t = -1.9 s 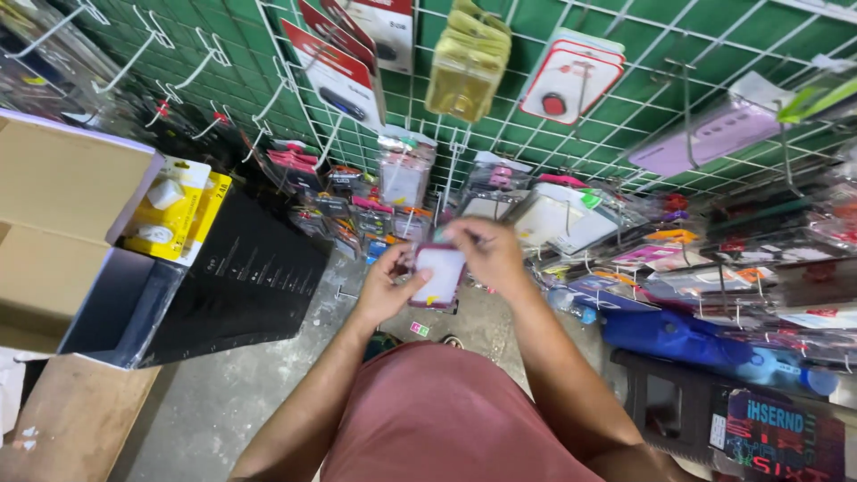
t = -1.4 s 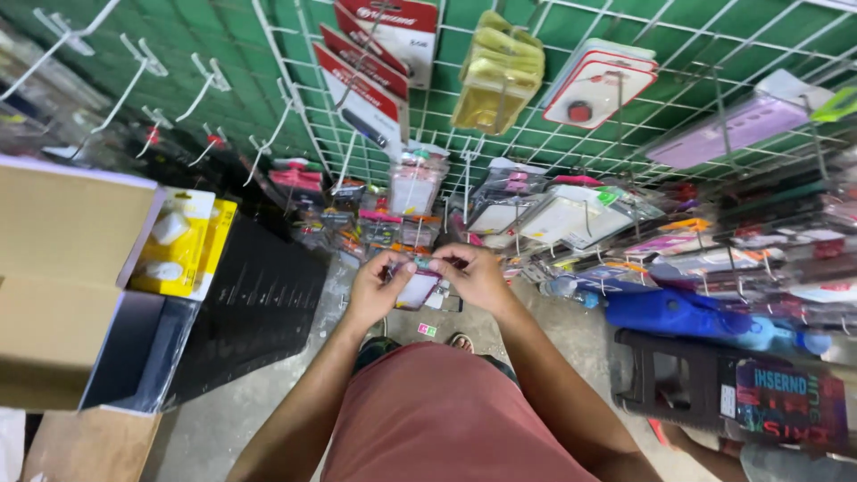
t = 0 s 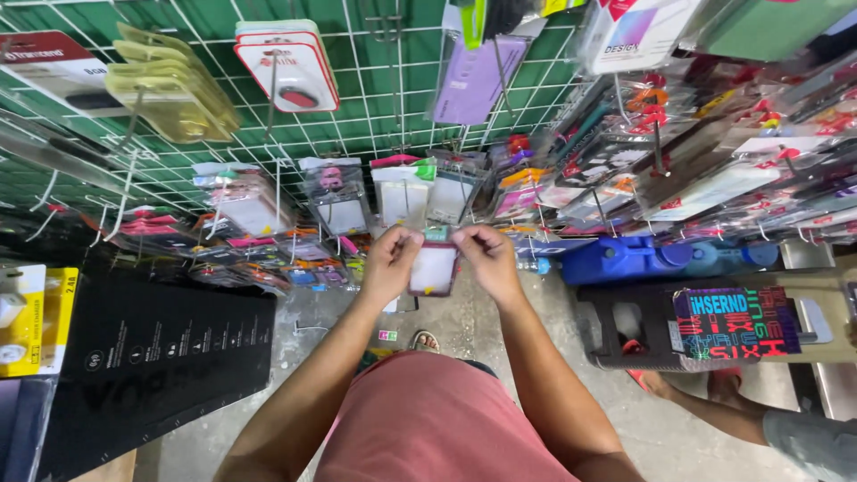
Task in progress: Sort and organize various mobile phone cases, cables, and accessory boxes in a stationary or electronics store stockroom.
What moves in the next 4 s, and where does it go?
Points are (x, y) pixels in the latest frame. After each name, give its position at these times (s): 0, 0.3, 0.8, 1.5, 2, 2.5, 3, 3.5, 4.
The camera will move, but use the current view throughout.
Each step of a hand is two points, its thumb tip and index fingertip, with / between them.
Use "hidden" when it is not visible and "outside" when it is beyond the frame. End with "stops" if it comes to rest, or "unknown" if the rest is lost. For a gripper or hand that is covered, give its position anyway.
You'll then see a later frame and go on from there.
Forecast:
maroon-edged phone case in clear packaging: (433, 265) (455, 250) (465, 225) (468, 196) (455, 177) stops
left hand: (420, 238)/(418, 248) (448, 220)/(443, 237) (454, 210)/(452, 208) (468, 220)/(449, 170) (438, 263)/(440, 239) (321, 333)/(321, 318) outside outside outside
right hand: (457, 236)/(455, 239) (487, 216)/(481, 221) (490, 202)/(486, 204) (483, 208)/(497, 170) (476, 232)/(487, 206) (346, 309)/(343, 281) (171, 461)/(155, 436) outside outside

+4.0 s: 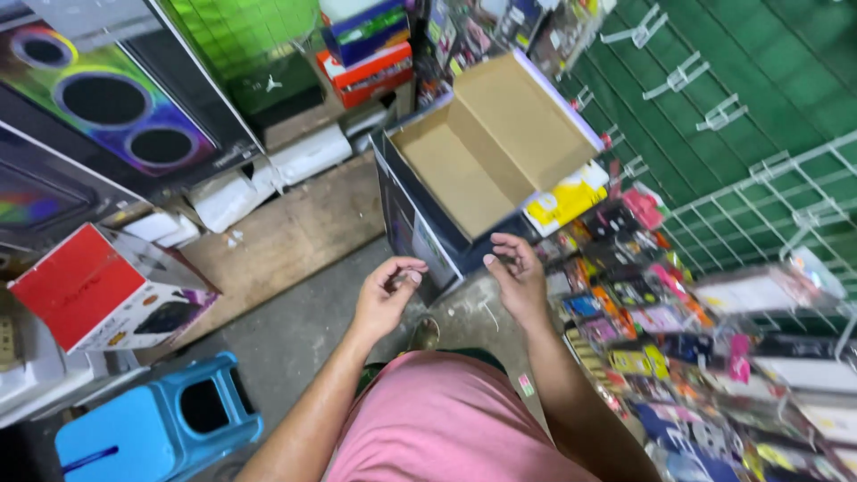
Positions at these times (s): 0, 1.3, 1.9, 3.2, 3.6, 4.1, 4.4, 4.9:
lilac shoebox with yellow logo: (479, 158) (491, 153) (497, 162) (469, 190) (506, 152) (554, 107) (560, 124) (555, 124)
left hand: (417, 277)/(422, 267) (413, 127)/(417, 100) (407, 136)/(421, 106) (409, 143)/(412, 134) (434, 108)/(432, 96) (481, 45)/(480, 37) (486, 64)/(492, 50) (482, 57)/(485, 64)
right hand: (487, 260)/(495, 239) (541, 188)/(563, 183) (563, 219)/(557, 207) (491, 251)/(536, 226) (517, 207)/(570, 181) (567, 143)/(596, 136) (576, 158)/(594, 156) (568, 154)/(585, 160)

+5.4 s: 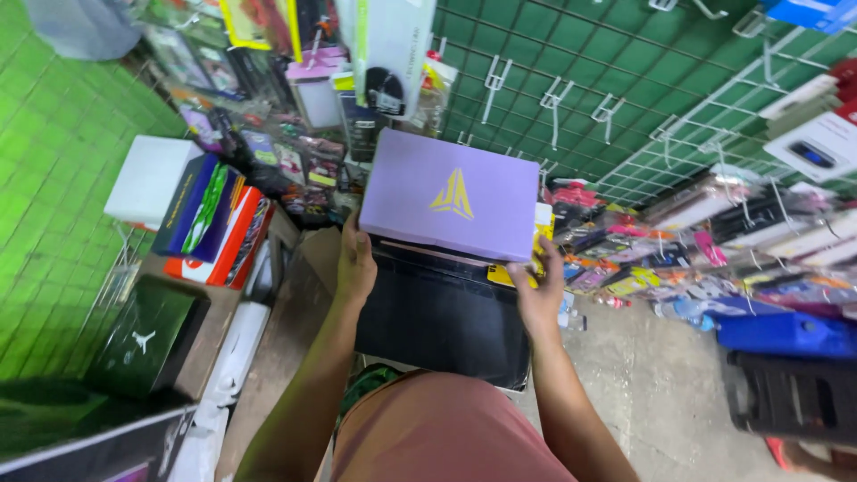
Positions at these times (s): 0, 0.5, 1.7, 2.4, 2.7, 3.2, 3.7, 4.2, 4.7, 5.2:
lilac shoebox with yellow logo: (450, 197) (457, 188) (483, 186) stops
dark blue Sunwin box: (198, 206) (198, 206) (198, 206) (198, 206) (194, 214) (216, 225) (224, 223) (232, 240) (306, 259) (442, 300)
left hand: (361, 237)/(359, 207) (342, 282)/(329, 261) (258, 278)/(236, 248) (104, 284)/(67, 280) (119, 265)/(87, 272) (144, 264)/(133, 288) (146, 266)/(127, 271) (111, 306)/(91, 299) (164, 345)/(156, 318) (366, 378)/(349, 339)
right hand: (512, 266)/(543, 240) (472, 249)/(488, 218) (325, 254)/(322, 211) (153, 227)/(140, 196) (158, 188)/(159, 162) (157, 181)/(174, 152) (164, 196)/(185, 156) (191, 231)/(214, 184) (308, 317)/(348, 261) (498, 379)/(533, 357)

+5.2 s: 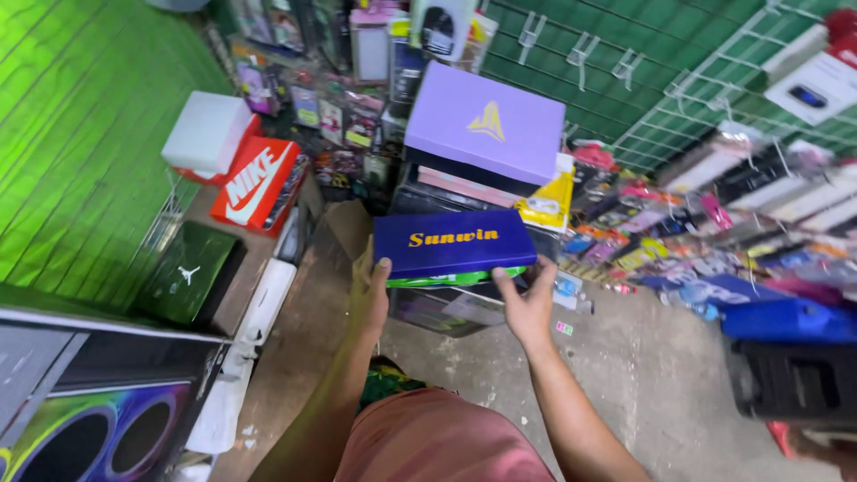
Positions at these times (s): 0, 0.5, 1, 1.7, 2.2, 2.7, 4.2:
dark blue Sunwin box: (453, 244) (506, 263) (499, 271) (484, 270) (486, 269) (490, 261) (496, 263)
green Oppo earphones packet: hidden hidden hidden hidden (457, 267) (457, 267) (474, 231)
left hand: (386, 260)/(372, 236) (446, 253)/(445, 226) (445, 255)/(449, 233) (424, 260)/(418, 242) (422, 248)/(420, 231) (436, 235)/(427, 211) (460, 245)/(456, 233)
right hand: (500, 270)/(531, 256) (568, 301)/(577, 302) (556, 311)/(564, 313) (534, 315)/(563, 291) (558, 284)/(571, 272) (554, 274)/(586, 250) (509, 296)/(524, 260)

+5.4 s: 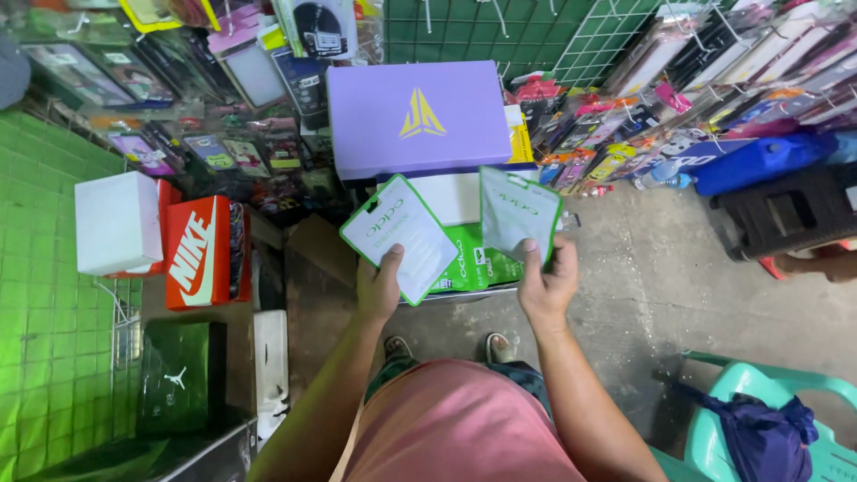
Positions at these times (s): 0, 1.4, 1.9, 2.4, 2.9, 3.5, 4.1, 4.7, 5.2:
green Oppo earphones packet: (399, 237) (705, 295) (753, 258) (807, 199) (800, 131) outside outside outside outside
green Oppo data cable packet: (518, 216) (673, 235) (680, 224) (722, 197) (718, 131) (769, 63) (803, 9) (798, 1) outside
left hand: (397, 248)/(404, 230) (677, 301)/(676, 288) (721, 263)/(706, 242) (730, 187)/(736, 178) (732, 132)/(749, 138) (824, 67)/(808, 63) outside/(845, 12) (853, 2)/(838, 0) outside
right hand: (531, 244)/(539, 243) (721, 303)/(720, 281) (748, 266)/(751, 252) (806, 210)/(793, 177) (805, 135)/(804, 121) outside outside outside outside

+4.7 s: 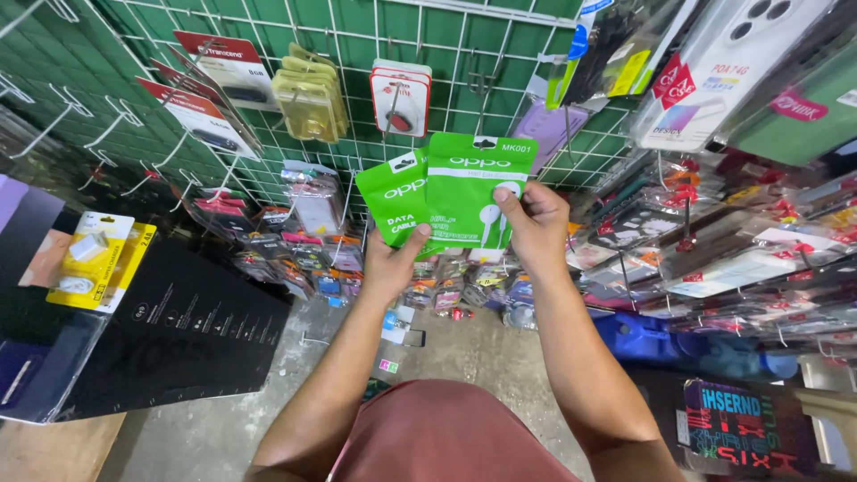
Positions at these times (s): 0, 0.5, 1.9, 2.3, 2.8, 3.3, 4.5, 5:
green Oppo earphones packet: (478, 191) (470, 185) (479, 96) stops
green Oppo data cable packet: (398, 204) (394, 197) (425, 208) (452, 195) (479, 179) (476, 160) (473, 114) (476, 108)
left hand: (425, 227)/(428, 219) (420, 221)/(424, 213) (413, 222)/(420, 217) (432, 209)/(438, 202) (444, 198)/(450, 190) (432, 179)/(423, 164) (451, 167)/(439, 115) (453, 173)/(444, 122)
right hand: (499, 192)/(497, 188) (495, 185)/(491, 181) (483, 215)/(499, 186) (481, 218)/(482, 214) (505, 200)/(507, 195) (506, 183)/(510, 181) (486, 170)/(514, 139) (491, 145)/(530, 93)

